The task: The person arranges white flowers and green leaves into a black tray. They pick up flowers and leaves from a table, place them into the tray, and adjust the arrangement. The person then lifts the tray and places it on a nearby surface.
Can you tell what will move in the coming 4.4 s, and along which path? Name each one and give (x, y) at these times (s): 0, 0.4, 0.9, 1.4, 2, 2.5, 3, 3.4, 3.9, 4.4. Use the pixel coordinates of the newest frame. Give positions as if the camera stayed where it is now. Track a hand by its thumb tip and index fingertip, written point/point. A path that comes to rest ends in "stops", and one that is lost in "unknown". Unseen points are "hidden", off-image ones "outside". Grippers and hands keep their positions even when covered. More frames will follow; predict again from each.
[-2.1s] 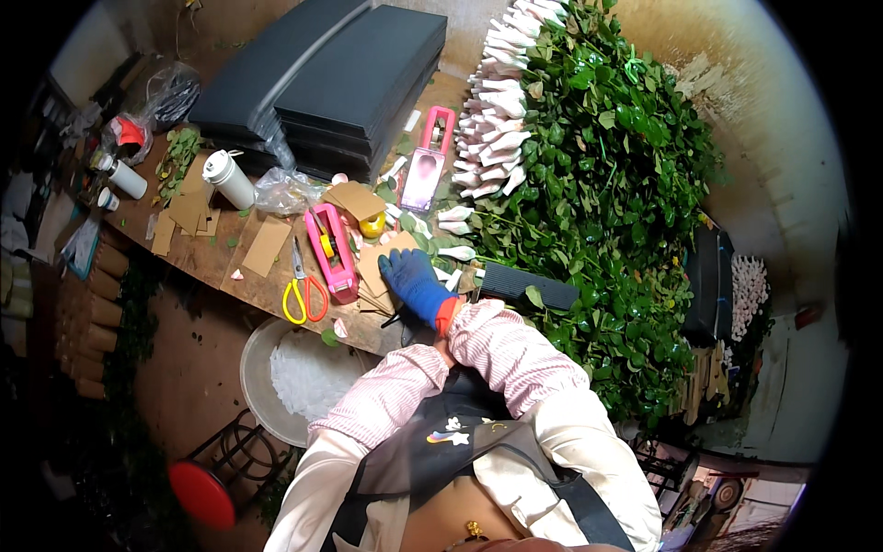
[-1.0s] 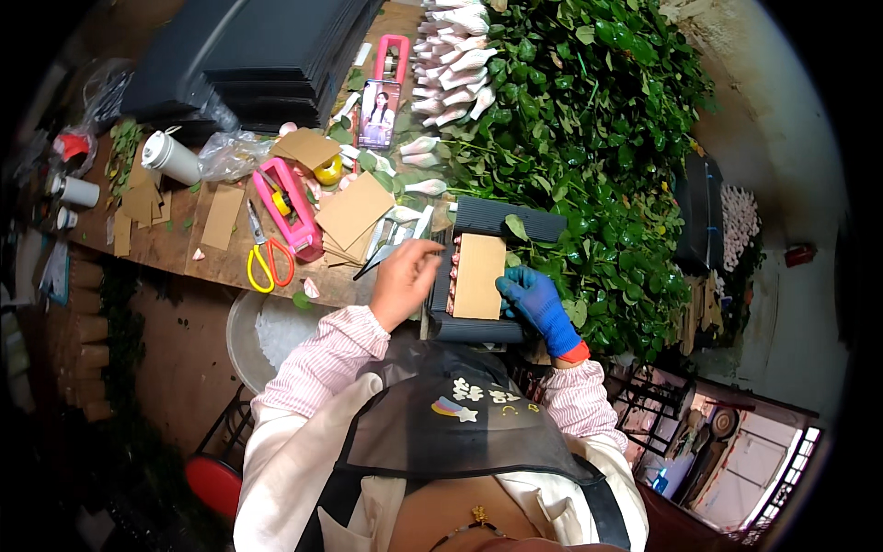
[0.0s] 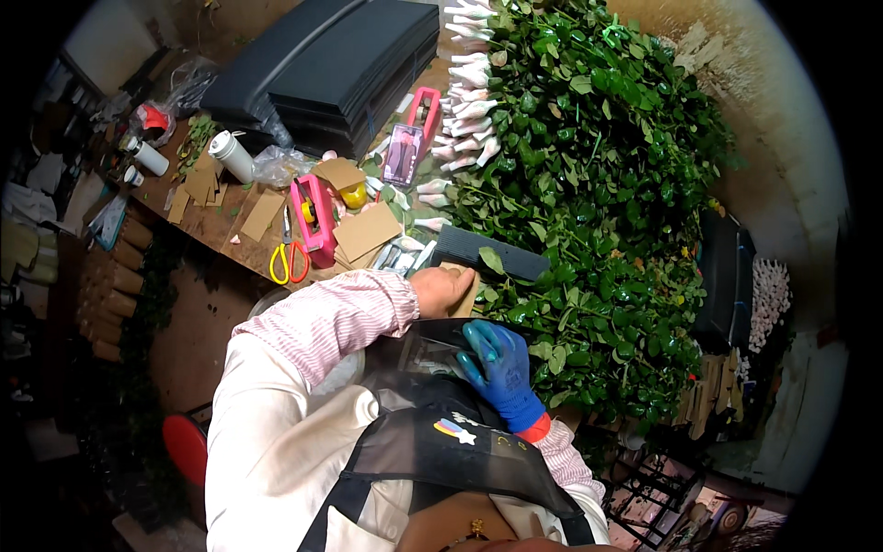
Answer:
brown cardboard divider: (465, 291) (468, 300) (473, 291) (459, 274) hidden hidden hidden hidden hidden hidden
black and silver stapler: (419, 258) (419, 258) (419, 258) (419, 258) (419, 258) (419, 258) (411, 278) (416, 300) (388, 306) (390, 294)
left hand: (449, 316)/(467, 274) (457, 323)/(475, 272) (467, 305)/(468, 273) (451, 332)/(469, 314) (454, 325)/(460, 317) (395, 287)/(394, 267) (398, 312)/(403, 282) (403, 322)/(410, 295) (371, 327)/(373, 306) (386, 321)/(385, 316)
right hand: (465, 356)/(469, 326) (471, 334)/(473, 320) (467, 312)/(476, 300) (478, 290)/(484, 280) (478, 307)/(465, 286) (479, 324)/(470, 296) (477, 326)/(469, 297) (477, 326)/(469, 295) (483, 324)/(470, 294) (491, 322)/(476, 292)

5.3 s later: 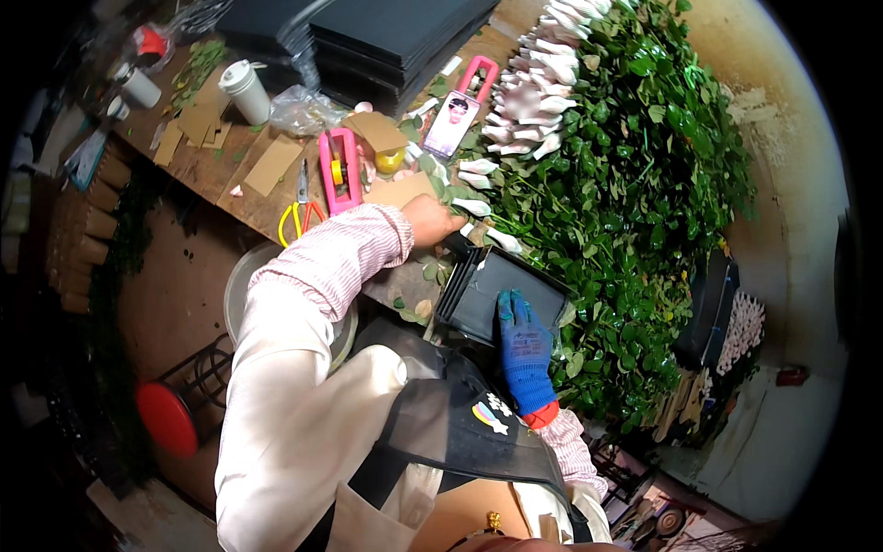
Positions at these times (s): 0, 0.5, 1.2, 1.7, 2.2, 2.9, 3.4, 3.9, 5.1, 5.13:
rose bouquet in black wrapper: (499, 297) (525, 310) (508, 305) (506, 302) (520, 308) (505, 303) (504, 304) (505, 303) stops
black and silver stapler: (458, 244) (480, 294) (596, 340) (550, 355) (572, 352) (446, 247) (438, 263) stops
left hand: (445, 234)/(445, 226) (482, 325)/(471, 258) (499, 339)/(536, 298) (503, 338)/(533, 303) (518, 356)/(531, 298) (419, 277)/(426, 252) (343, 196)/(342, 207) (339, 228)/(327, 234) (342, 197)/(347, 208) (343, 204)/(348, 216)
right hand: (513, 325)/(505, 292) (448, 359)/(502, 290) (567, 347)/(567, 329) (530, 378)/(548, 354) (545, 369)/(565, 346) (559, 336)/(571, 312) (553, 324)/(568, 296) (543, 336)/(558, 309) (412, 317)/(408, 298) (404, 307)/(399, 289)

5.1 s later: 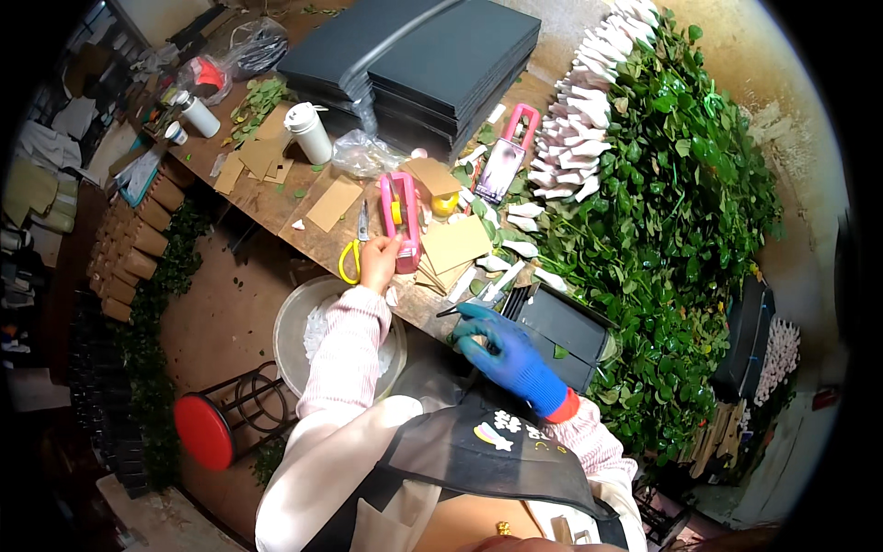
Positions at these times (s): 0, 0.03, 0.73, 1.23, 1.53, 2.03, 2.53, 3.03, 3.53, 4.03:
rose bouquet in black wrapper: (559, 338) (559, 338) (559, 338) (559, 338) (559, 338) (559, 338) (551, 339) (575, 345) (614, 432) outside
left hand: (401, 236)/(405, 247) (402, 243)/(406, 254) (405, 274)/(405, 285) (612, 330)/(615, 322) (604, 322)/(628, 295) (575, 312)/(593, 295) (451, 324)/(452, 310) (474, 323)/(479, 318) (605, 350)/(636, 368) outside
right hand: (467, 346)/(464, 329) (459, 337)/(455, 321) (420, 340)/(423, 336) (618, 398)/(601, 390) (568, 403)/(554, 402) (528, 393)/(527, 388) (608, 320)/(617, 300) (511, 369)/(532, 363) (627, 483)/(638, 476) outside

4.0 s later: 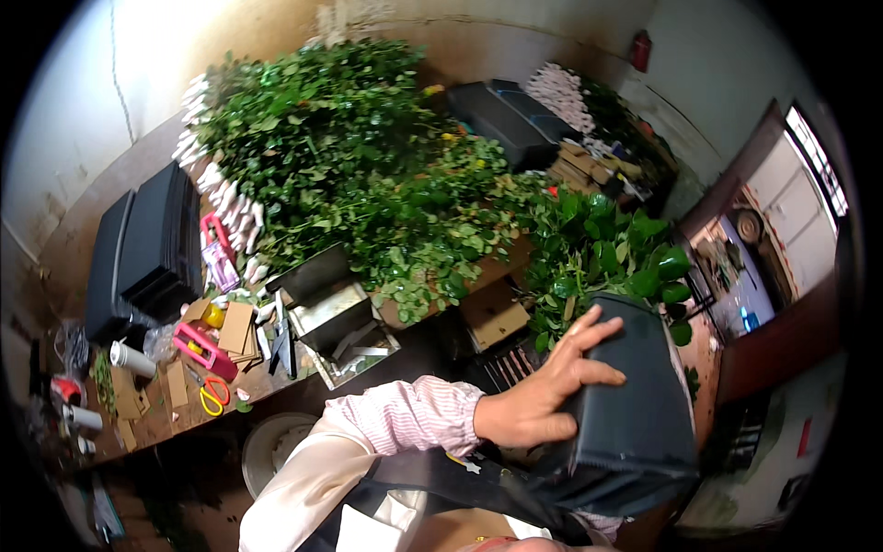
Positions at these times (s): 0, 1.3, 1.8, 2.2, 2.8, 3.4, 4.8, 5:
rose bouquet in black wrapper: (621, 393) (675, 389) (598, 394) (549, 367) (556, 364) hidden hidden hidden
black corrugated wrapping sheet: hidden hidden hidden hidden hidden (145, 228) (222, 237) (315, 210)
left hand: (579, 420)/(613, 373) (642, 282)/(669, 324) (477, 337)/(481, 353) (415, 381)/(421, 392) (380, 387)/(385, 395) (160, 327)/(145, 319) (288, 250)/(256, 224) (259, 249)/(231, 224)
right hand: (659, 406)/(658, 384) (684, 414)/(674, 393) (637, 401)/(630, 397) (577, 356)/(573, 368) (574, 337)/(580, 335) (322, 322)/(318, 310) (298, 244)/(293, 205) (410, 167)/(408, 136)

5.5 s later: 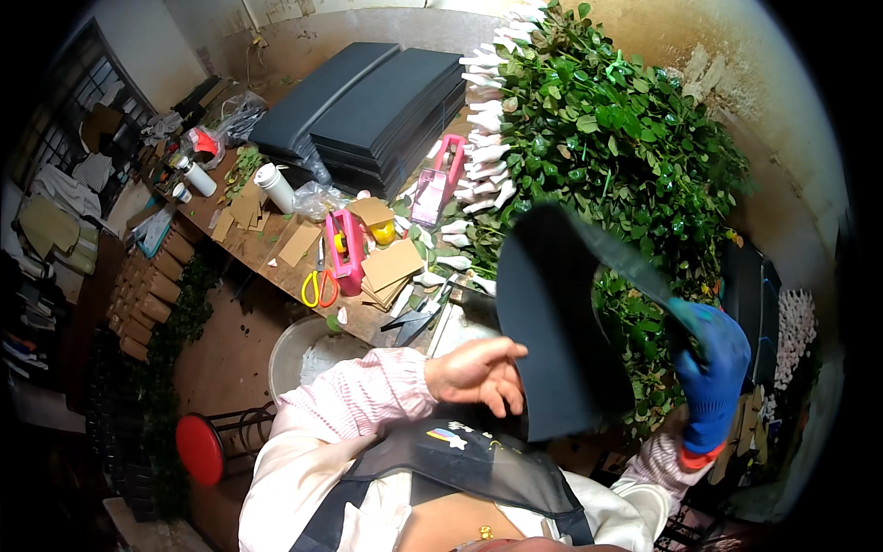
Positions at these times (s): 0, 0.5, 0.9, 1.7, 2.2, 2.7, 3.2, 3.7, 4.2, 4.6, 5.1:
black corrugated wrapping sheet: (559, 317) (472, 355) (478, 347) (487, 333) (499, 317) (499, 332) (490, 332) (490, 332) (490, 332) (493, 337) (494, 341)
brown cardboard divider: (392, 264) (392, 264) (392, 264) (392, 264) (394, 269) (399, 275) (472, 339) stops
left hand: (518, 343)/(534, 377) (426, 341)/(412, 350) (471, 368)/(491, 328) (473, 367)/(495, 330) (487, 353)/(503, 331) (484, 356)/(498, 338) (477, 352)/(491, 338) (428, 345)/(440, 319) (460, 360)/(473, 337) (455, 363)/(471, 336) (451, 365)/(470, 338)
right hand: (682, 341)/(691, 311) (516, 321)/(526, 314) (512, 312)/(519, 294) (450, 391)/(454, 360) (410, 277)/(406, 263) (421, 291)/(417, 271) (483, 341)/(482, 343) (478, 346)/(483, 356) (478, 344)/(484, 349) (465, 385)/(471, 365) (562, 310)/(562, 293)

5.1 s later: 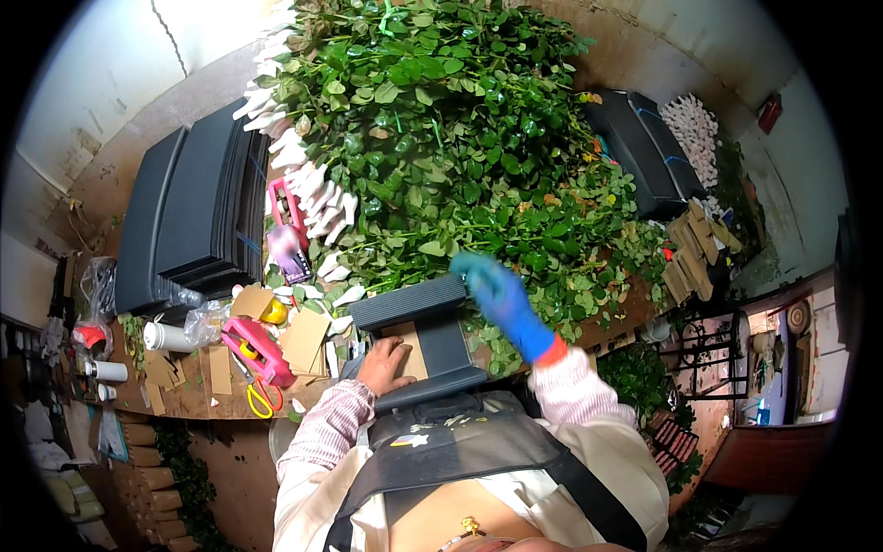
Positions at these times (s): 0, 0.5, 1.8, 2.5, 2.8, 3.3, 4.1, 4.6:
white-capped leafy rose: hidden (427, 219) (451, 349) (493, 344) (479, 349) stops
white-capped leafy rose: hidden hidden hidden hidden (448, 252) (471, 220) (476, 340) (476, 340)
white-capped leafy rose: hidden hidden hidden hidden hidden hidden (469, 273) (448, 185)
left hand: (411, 380)/(408, 347) (411, 381)/(407, 348) (406, 359)/(410, 337) (412, 384)/(410, 369) (409, 383)/(406, 370) (410, 383)/(409, 368) (408, 379)/(405, 358) (408, 370)/(406, 359)
right hand: (467, 282)/(456, 266) (477, 229)/(471, 214) (564, 303)/(549, 291) (547, 328)/(546, 319) (482, 250)/(483, 237) (545, 231)/(538, 214) (521, 292)/(521, 280) (525, 192)/(521, 178)

